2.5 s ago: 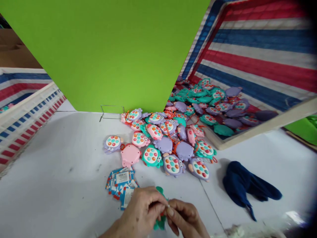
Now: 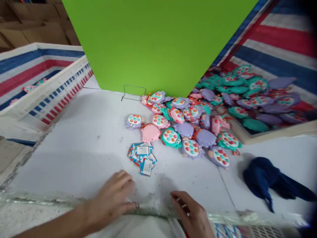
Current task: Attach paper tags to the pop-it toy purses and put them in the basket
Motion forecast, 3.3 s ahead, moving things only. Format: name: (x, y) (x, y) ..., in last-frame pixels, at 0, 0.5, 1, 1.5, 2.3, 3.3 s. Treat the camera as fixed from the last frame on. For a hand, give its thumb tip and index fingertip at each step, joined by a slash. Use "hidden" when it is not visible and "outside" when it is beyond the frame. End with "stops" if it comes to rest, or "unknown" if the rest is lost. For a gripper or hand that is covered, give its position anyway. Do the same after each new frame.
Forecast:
blue paper barcode tag: (147, 167) (147, 167) (147, 167) (147, 167) (146, 165) (156, 166)
bundle of clear plastic tag fasteners: (148, 204) (150, 198) (148, 186) (136, 175) stops
left hand: (135, 204)/(136, 189) (137, 196)/(140, 202) (142, 193)/(146, 193) (158, 182)/(157, 199) (140, 171)/(144, 160) (152, 166)/(153, 169)
right hand: (172, 198)/(170, 196) (167, 203)/(163, 204) (193, 189)/(192, 194) (163, 179)/(156, 177) (150, 168)/(145, 171) (165, 160)/(164, 162)

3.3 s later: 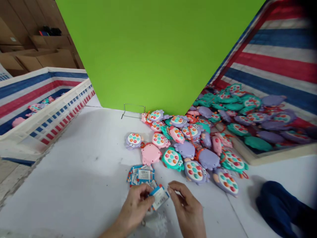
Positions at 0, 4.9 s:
purple pop-it toy purse: (156, 116) (187, 198)
blue paper barcode tag: (159, 197) (189, 232)
left hand: (154, 198)/(156, 201) (171, 189)/(171, 195)
right hand: (169, 190)/(168, 193) (190, 215)/(194, 233)

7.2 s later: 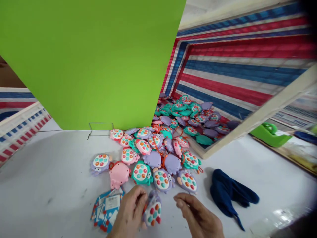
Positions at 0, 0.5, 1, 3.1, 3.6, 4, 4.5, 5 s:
purple pop-it toy purse: (153, 211) (156, 216) (155, 218) hidden hidden hidden hidden hidden
blue paper barcode tag: (114, 219) (114, 219) (114, 219) (114, 219) (114, 219) (114, 219) (114, 219) (121, 226)
left hand: (147, 192)/(145, 204) (163, 197)/(167, 206) (161, 197)/(163, 209) outside outside outside outside (111, 235)/(118, 218)
right hand: (177, 199)/(175, 199) (169, 195)/(164, 192) (163, 197)/(158, 196) outside outside unknown

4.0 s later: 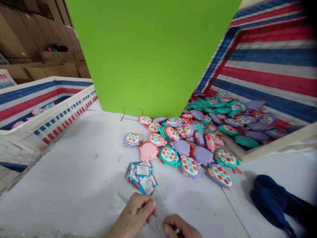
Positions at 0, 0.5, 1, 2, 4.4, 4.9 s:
blue paper barcode tag: (147, 186) (147, 186) (149, 186) (152, 174) hidden hidden
left hand: (156, 200)/(157, 218) (162, 210)/(163, 231) (142, 188)/(148, 179) (148, 181)/(151, 186) (155, 177)/(157, 181) unknown

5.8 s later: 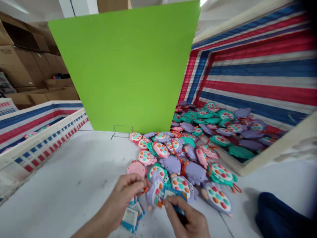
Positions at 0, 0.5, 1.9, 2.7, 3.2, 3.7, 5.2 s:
purple pop-it toy purse: (156, 190) (147, 197) (152, 199) (174, 221) hidden hidden (157, 213)
blue paper barcode tag: hidden (169, 212) hidden hidden hidden hidden outside
left hand: (145, 183)/(147, 189) (160, 219)/(166, 228) (170, 214)/(174, 226) (179, 203)/(179, 211) (193, 222)/(194, 232) (188, 221)/(193, 232) (175, 233)/outside

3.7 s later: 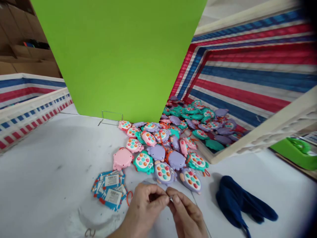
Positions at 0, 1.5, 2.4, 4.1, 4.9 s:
left hand: (168, 198)/(171, 206) (155, 208)/(163, 214) (90, 237)/(95, 223) (123, 232)/outside (109, 204)/(116, 193)
right hand: (174, 198)/(169, 192) (157, 210)/(163, 227) (132, 233)/(129, 234) (129, 207)/(124, 208) unknown

